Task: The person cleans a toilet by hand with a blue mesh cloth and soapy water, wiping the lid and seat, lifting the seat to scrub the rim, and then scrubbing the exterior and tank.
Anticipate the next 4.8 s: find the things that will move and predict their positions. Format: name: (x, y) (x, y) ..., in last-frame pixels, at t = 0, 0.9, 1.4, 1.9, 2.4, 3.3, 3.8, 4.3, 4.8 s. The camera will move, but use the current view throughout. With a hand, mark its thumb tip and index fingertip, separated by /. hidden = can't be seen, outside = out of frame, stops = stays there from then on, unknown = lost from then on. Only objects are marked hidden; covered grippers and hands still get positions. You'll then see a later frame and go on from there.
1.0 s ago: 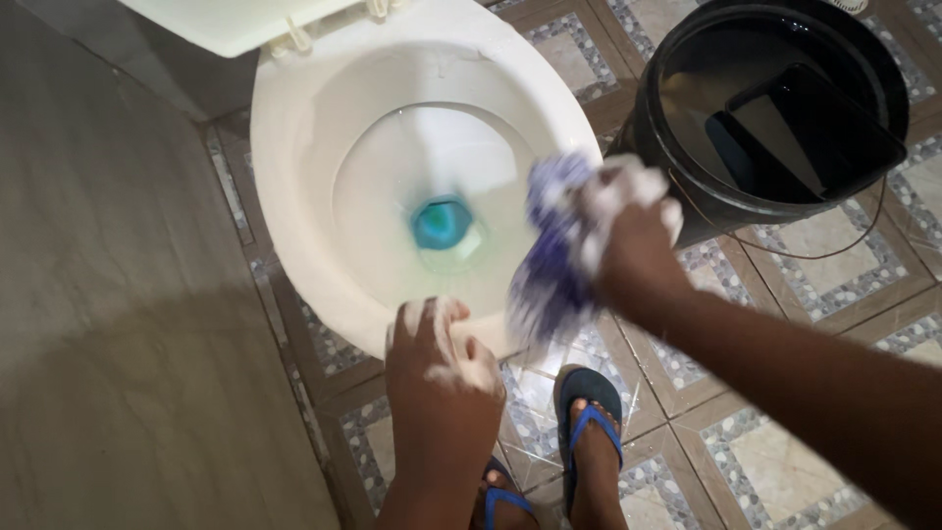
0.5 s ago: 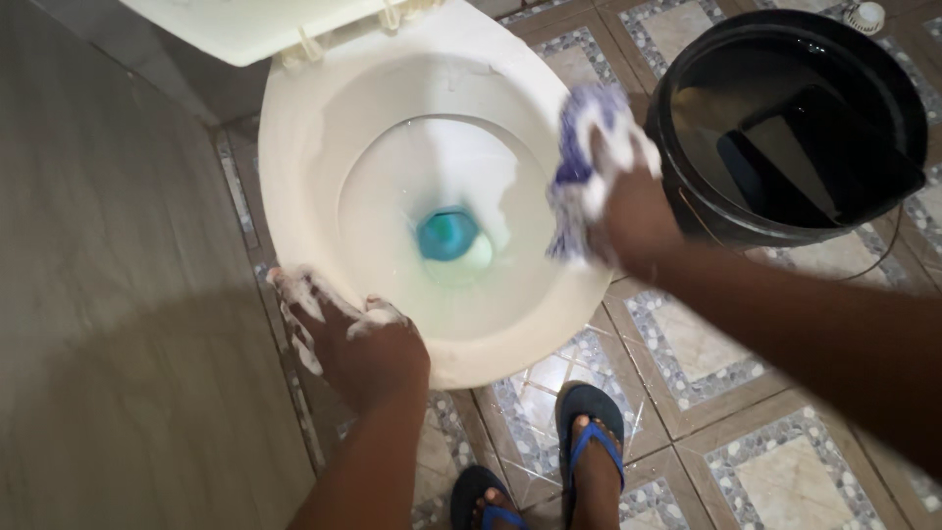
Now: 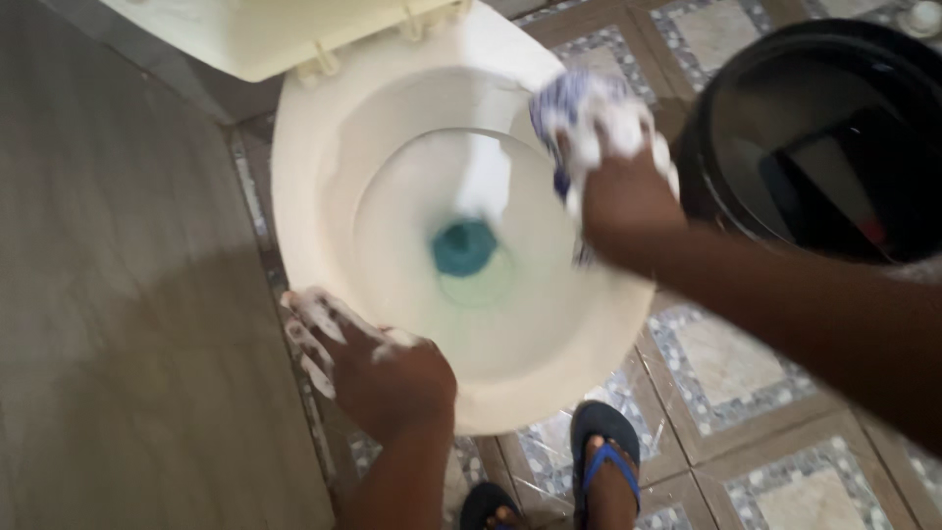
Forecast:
blue mesh cloth: (583, 140) (485, 72) (503, 70) (603, 190) (425, 348) (400, 345) (323, 317) (576, 282) (536, 186)
left hand: (395, 343)/(311, 305) (372, 312)/(306, 268) (369, 321)/(301, 277) (360, 334)/(289, 289) (364, 354)/(297, 324) (320, 368)/(321, 358) (266, 368)/(254, 356) (293, 348)/(266, 323) (303, 299)/(287, 279)
right hand: (601, 205)/(565, 125) (526, 125)/(527, 115) (544, 110)/(512, 56) (608, 270)/(602, 175) (374, 422)/(366, 354) (396, 377)/(382, 369) (322, 439)/(288, 365) (560, 282)/(527, 233) (558, 182)/(560, 167)

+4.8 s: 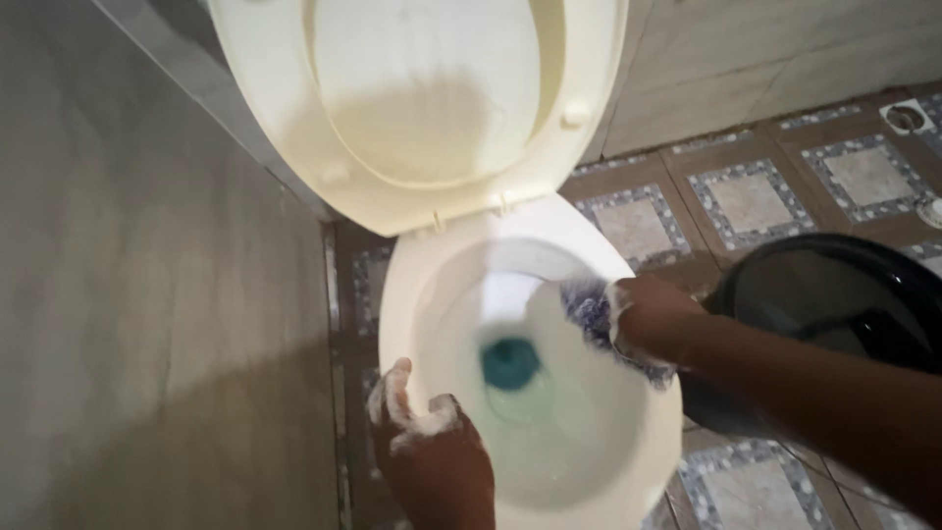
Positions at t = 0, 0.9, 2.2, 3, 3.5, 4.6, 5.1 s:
blue mesh cloth: (603, 317) outside outside hidden hidden hidden hidden
left hand: (434, 399)/(424, 381) outside outside unknown
right hand: (623, 317)/(624, 303) outside outside unknown

